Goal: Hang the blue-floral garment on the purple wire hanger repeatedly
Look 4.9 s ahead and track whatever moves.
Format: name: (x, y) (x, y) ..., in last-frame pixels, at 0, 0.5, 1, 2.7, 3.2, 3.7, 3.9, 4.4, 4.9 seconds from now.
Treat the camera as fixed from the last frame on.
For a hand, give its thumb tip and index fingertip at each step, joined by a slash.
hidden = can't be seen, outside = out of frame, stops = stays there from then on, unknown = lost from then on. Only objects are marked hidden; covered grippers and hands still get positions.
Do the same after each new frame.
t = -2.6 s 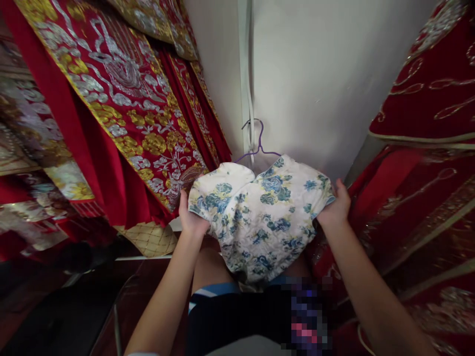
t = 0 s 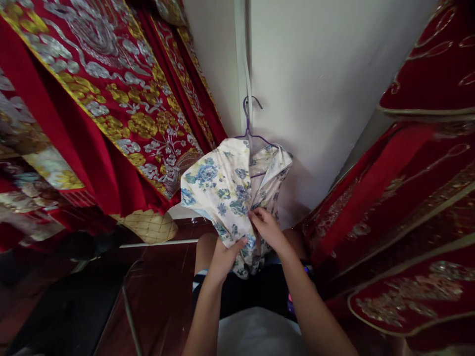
white blue-floral garment: (239, 203) (242, 205) (249, 199) (256, 202) (259, 223) (255, 253) (265, 257) (245, 214) (249, 217)
left hand: (248, 236)/(243, 224) (228, 231)/(223, 225) (255, 226)/(258, 229) (201, 190)/(204, 197) (238, 209)/(241, 216) (261, 225)/(270, 224) (262, 242)/(261, 252) (206, 200)/(207, 209) (207, 180)/(207, 191)
right hand: (248, 212)/(250, 218) (265, 219)/(270, 227) (254, 217)/(257, 222) (259, 214)/(264, 222) unknown

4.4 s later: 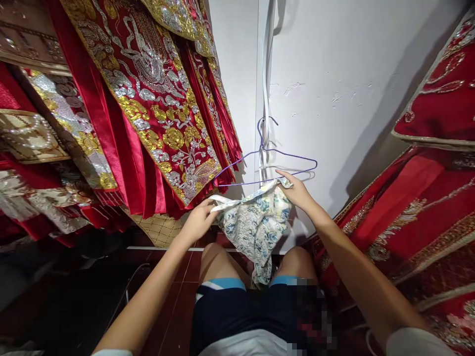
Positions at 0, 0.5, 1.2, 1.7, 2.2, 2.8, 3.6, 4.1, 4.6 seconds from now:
white blue-floral garment: (256, 225) (260, 229) (261, 219) (262, 216) (263, 213) (275, 203) (225, 277) (272, 208) (263, 217)
purple wire hanger: (263, 158) (263, 158) (263, 158) (263, 158) (263, 158) (235, 171) (230, 229) (304, 141) (273, 152)
left hand: (219, 209)/(219, 218) (222, 189)/(221, 199) (231, 173)/(224, 174) unknown
right hand: (278, 185)/(274, 175) (290, 189)/(299, 196) (295, 177)/(304, 163) unknown

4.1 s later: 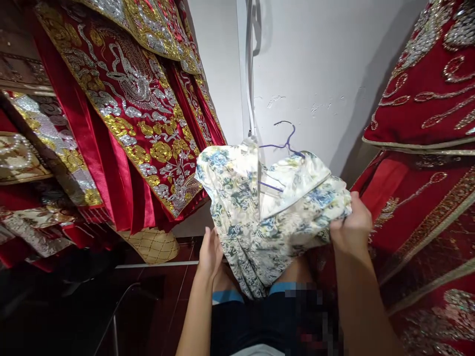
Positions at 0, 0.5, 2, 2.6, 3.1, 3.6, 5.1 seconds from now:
white blue-floral garment: (263, 216) (255, 225) (256, 217) (255, 213) (259, 221) (259, 219) (267, 248)
purple wire hanger: (286, 151) (259, 162) stops
left hand: (210, 225)/(220, 220) (231, 246)/(226, 239) (259, 251)/(259, 251) (263, 259)/(260, 268) (260, 193)/(263, 190) (258, 179)/(258, 183) (260, 227)/(261, 235)
right hand: (352, 192)/(345, 194) (326, 200)/(325, 200) (257, 250)/(259, 261) (263, 180)/(261, 186) (268, 195)/(267, 202) (261, 191)/(261, 197) (265, 251)/(269, 238)

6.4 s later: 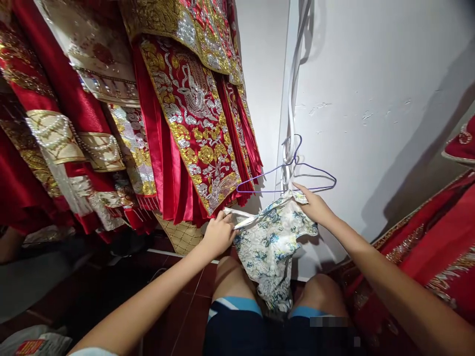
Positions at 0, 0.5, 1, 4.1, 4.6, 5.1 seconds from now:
left hand: (237, 231)/(233, 233) (238, 228)/(235, 233) (237, 211)/(243, 201) unknown
right hand: (295, 201)/(292, 186) (294, 197)/(290, 193) (307, 205)/(310, 214) outside/(324, 331) (364, 325)/(320, 313) (307, 261)/(303, 259)

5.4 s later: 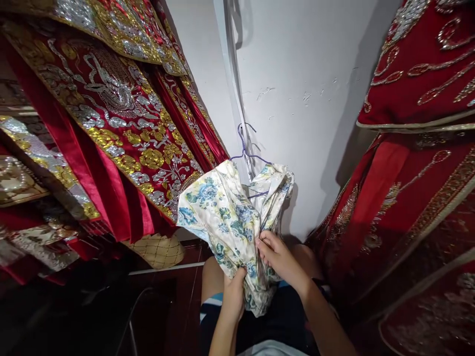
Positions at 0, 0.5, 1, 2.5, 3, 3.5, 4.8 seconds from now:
white blue-floral garment: (239, 227) (249, 226) (256, 213) (255, 214) (268, 232) (265, 265) (258, 227)
left hand: (243, 264)/(234, 250) (233, 257)/(219, 250) (262, 248)/(262, 247) (192, 194)/(197, 195) (229, 225)/(230, 225) (260, 232)/(262, 227) (212, 212)/(215, 210)
right hand: (256, 238)/(259, 247) (272, 243)/(279, 254) (257, 244)/(262, 253) (247, 212)/(255, 218) (291, 227)/(293, 239) (268, 228)/(253, 233) (276, 193)/(285, 198)

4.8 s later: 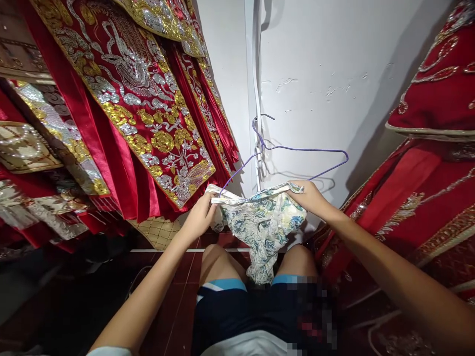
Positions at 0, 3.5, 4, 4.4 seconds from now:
right hand: (284, 191)/(292, 197) (359, 261)/(316, 241) (332, 246)/(304, 238) (303, 228)/(290, 227)

